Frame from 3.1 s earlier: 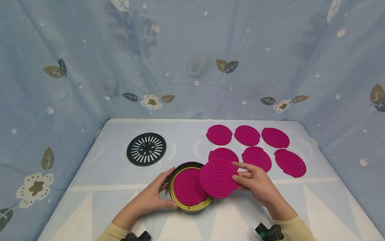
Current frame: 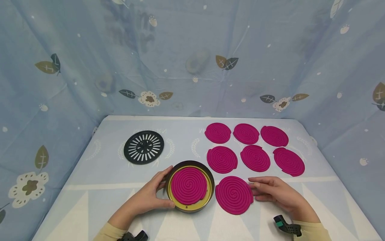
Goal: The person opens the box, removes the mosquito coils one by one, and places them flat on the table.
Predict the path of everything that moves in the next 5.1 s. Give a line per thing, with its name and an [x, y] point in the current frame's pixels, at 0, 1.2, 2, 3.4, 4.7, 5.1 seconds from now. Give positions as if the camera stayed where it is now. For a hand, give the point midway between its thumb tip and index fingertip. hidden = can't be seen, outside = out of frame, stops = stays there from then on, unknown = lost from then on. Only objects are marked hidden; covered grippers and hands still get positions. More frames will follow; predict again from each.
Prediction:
magenta spiral mosquito coil: [189, 185] [189, 185] [189, 185] [189, 185] [186, 192] [186, 193]
right hand: [251, 183] [252, 184] [256, 170] [212, 166] [183, 175] [187, 173]

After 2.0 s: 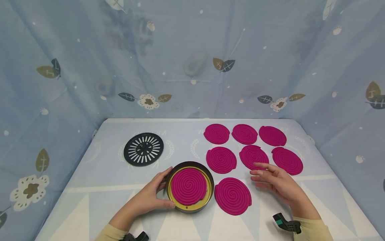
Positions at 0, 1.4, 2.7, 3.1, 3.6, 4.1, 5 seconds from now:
right hand: [255, 169] [212, 166] [182, 175] [186, 173] [190, 171] [194, 171] [196, 176]

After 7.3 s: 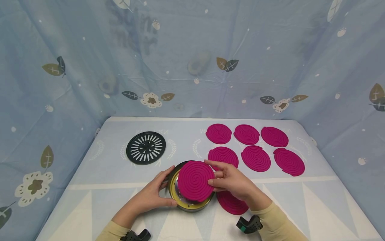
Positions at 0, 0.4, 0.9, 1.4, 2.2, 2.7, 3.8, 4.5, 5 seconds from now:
magenta spiral mosquito coil: [197, 181] [203, 178] [217, 175] [228, 175] [246, 177] [257, 181] [274, 187] [274, 191] [273, 192]
right hand: [205, 172] [213, 169] [227, 169] [239, 169] [259, 174] [270, 178] [286, 185] [286, 187] [292, 189]

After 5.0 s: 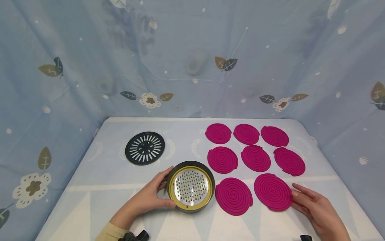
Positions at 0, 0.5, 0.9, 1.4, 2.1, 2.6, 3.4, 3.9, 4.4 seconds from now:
right hand: [292, 189] [296, 189] [297, 189] [296, 189] [296, 188] [296, 188] [295, 188] [295, 189] [298, 179]

